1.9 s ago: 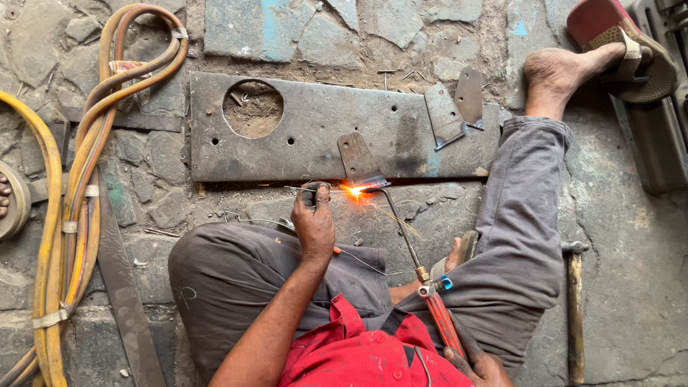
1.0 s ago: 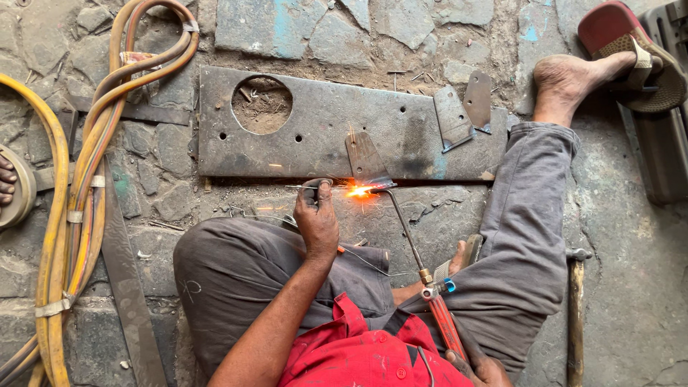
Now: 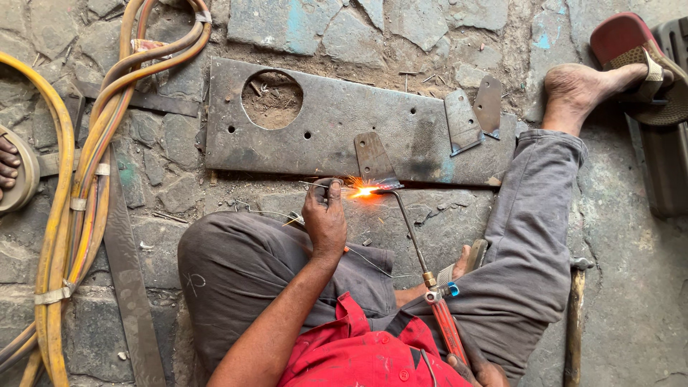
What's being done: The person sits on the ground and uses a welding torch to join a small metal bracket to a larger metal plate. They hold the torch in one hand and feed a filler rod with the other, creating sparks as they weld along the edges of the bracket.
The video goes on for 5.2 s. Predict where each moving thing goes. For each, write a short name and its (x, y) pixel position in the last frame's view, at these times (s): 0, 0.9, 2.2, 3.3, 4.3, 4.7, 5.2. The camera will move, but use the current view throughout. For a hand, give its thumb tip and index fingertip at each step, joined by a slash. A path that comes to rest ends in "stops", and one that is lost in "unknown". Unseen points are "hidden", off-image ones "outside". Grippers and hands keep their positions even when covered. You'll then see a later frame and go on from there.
welding torch with red handle: (429, 279) (428, 281) (455, 287) (490, 297) (472, 274) (476, 265) (488, 252)
thin filler rod: (325, 186) (326, 186) (320, 181) (357, 192) (357, 192) (357, 192) (338, 197)
small metal bracket: (374, 159) (374, 159) (374, 159) (365, 186) (346, 154) (361, 155) (413, 175)
left hand: (336, 182)/(336, 184) (336, 183)/(337, 186) (332, 180)/(331, 176) (348, 155)/(361, 158) (308, 144)/(304, 138) (363, 133)/(334, 138) (284, 183)/(284, 189)
right hand: (572, 137)/(576, 121) (608, 70)/(604, 59) (627, 58)/(613, 38) (592, 97)/(609, 87) (571, 67)/(589, 58) (569, 69)/(586, 61) (542, 88)/(558, 74)

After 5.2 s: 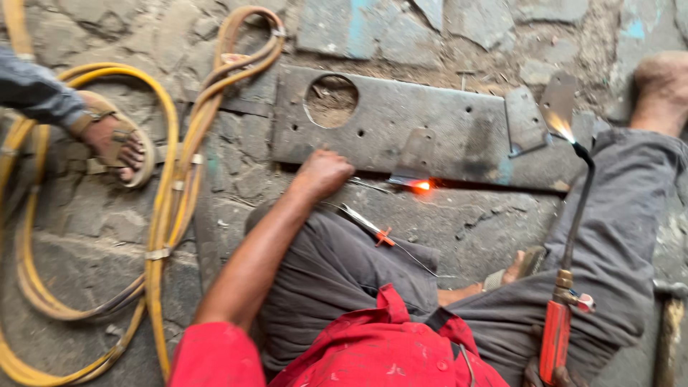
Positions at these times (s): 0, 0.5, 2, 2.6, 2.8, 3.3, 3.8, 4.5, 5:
welding torch with red handle: (563, 279) hidden (515, 318) (518, 325) (517, 323) (518, 325) (518, 325) (517, 323) (514, 320)
thin filler rod: (363, 184) (395, 189) (411, 182) (435, 199) (436, 202) (434, 205) stops
left hand: (343, 174)/(343, 179) (379, 166)/(389, 151) (429, 199)/(424, 191) (444, 211)/(443, 202) (444, 211)/(444, 204) (445, 215)/(445, 207) (445, 215)/(444, 209) (444, 215)/(442, 207) (447, 220)/(446, 212)
right hand: (659, 78)/outside (394, 106)/(398, 69) outside/(539, 378) outside outside/(541, 383) outside/(541, 383) outside/(541, 385) outside/(539, 382) outside/(537, 378)

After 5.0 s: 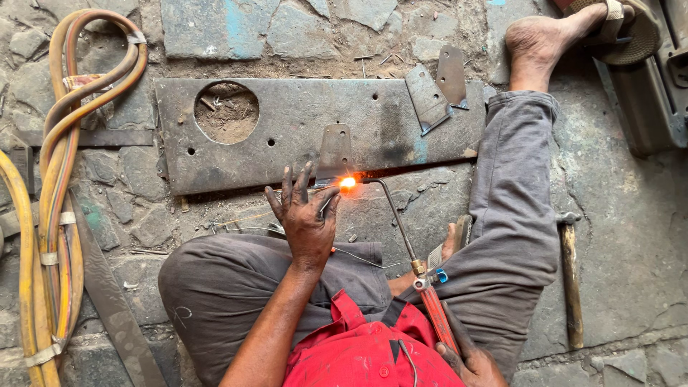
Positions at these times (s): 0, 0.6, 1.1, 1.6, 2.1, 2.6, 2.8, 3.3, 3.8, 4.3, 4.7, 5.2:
welding torch with red handle: (418, 267) (416, 267) (414, 266) (413, 267) (413, 267) (411, 266) (410, 266) (409, 266) (407, 266) stops
thin filler rod: (325, 198) (325, 197) (324, 197) (323, 196) (319, 197) (319, 196) (318, 196) (318, 196) (318, 197) (315, 193) stops
left hand: (341, 199)/(338, 192) (337, 197)/(332, 191) (336, 196)/(333, 190) (334, 195)/(329, 191) (333, 195)/(328, 189) (332, 194)/(328, 190) (331, 194)/(327, 190) (332, 195)/(326, 190) (331, 195)/(326, 188) (319, 190)/(314, 187) stops
right hand: (442, 348)/(446, 306) (441, 348)/(445, 309) (440, 347)/(443, 306) (440, 346)/(443, 306) (439, 344)/(440, 306) (438, 344)/(440, 305) (438, 344)/(439, 307) (439, 335)/(444, 301) (520, 85)/(564, 56) (542, 19)/outside (545, 17)/outside (548, 14)/outside

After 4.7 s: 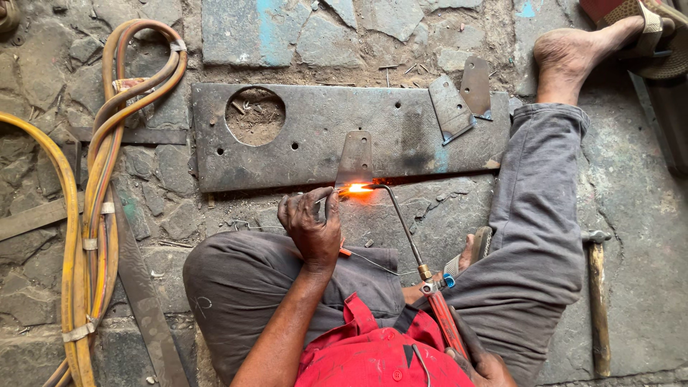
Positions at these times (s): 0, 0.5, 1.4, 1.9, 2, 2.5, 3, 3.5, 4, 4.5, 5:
thin filler rod: (330, 199) (328, 200) (326, 199) (325, 199) (325, 200) (324, 199) (323, 200) (324, 200) (322, 200) (312, 196) (316, 196)
left hand: (334, 194)/(329, 191) (335, 195)/(330, 193) (334, 194)/(329, 193) (332, 194)/(327, 193) (332, 194)/(327, 193) (332, 194)/(327, 193) (331, 195)/(326, 194) (330, 195)/(325, 194) (327, 195)/(321, 193) (310, 195)/(303, 197) (317, 193)/(310, 195)
right hand: (574, 24)/outside (577, 22)/outside (586, 14)/(644, 2) (570, 18)/(603, 25) (579, 17)/(598, 28) (651, 10)/(583, 43) (644, 38)/(588, 54) (649, 35)/(589, 51) (655, 29)/(594, 45) (660, 26)/(597, 41) (663, 24)/(601, 36)

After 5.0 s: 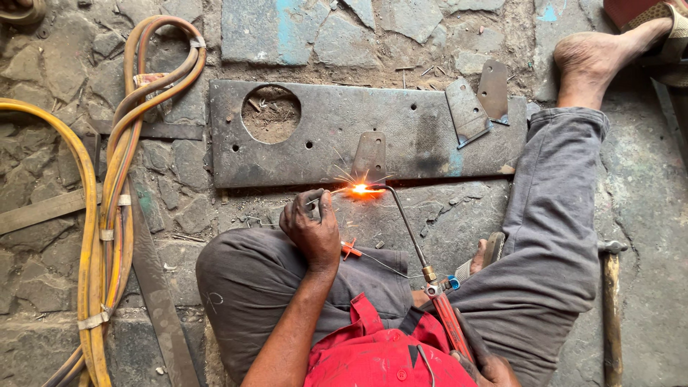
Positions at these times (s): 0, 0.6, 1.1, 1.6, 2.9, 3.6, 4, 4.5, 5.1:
right hand: outside/(627, 41) outside/(627, 37) outside/(625, 34) outside/(628, 28) outside/(633, 17) outside/(638, 6) outside/(637, 3) outside/(637, 5) outside

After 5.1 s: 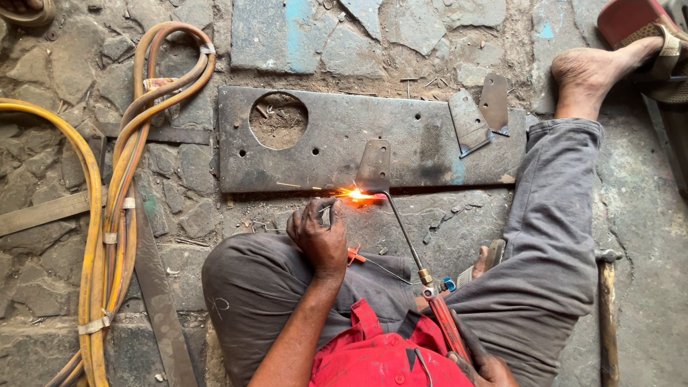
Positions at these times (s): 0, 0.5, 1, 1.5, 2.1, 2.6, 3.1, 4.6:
welding torch with red handle: (425, 277) (423, 278) (424, 278) (423, 278) (422, 278) (422, 279) (421, 279) (463, 269)
right hand: (682, 37)/(631, 14) (679, 36)/(629, 12) (685, 34)/(630, 14) (678, 35)/(617, 19) (665, 31)/(611, 16) (658, 31)/(614, 15) (648, 32)/(612, 17) (486, 351)/(472, 329)

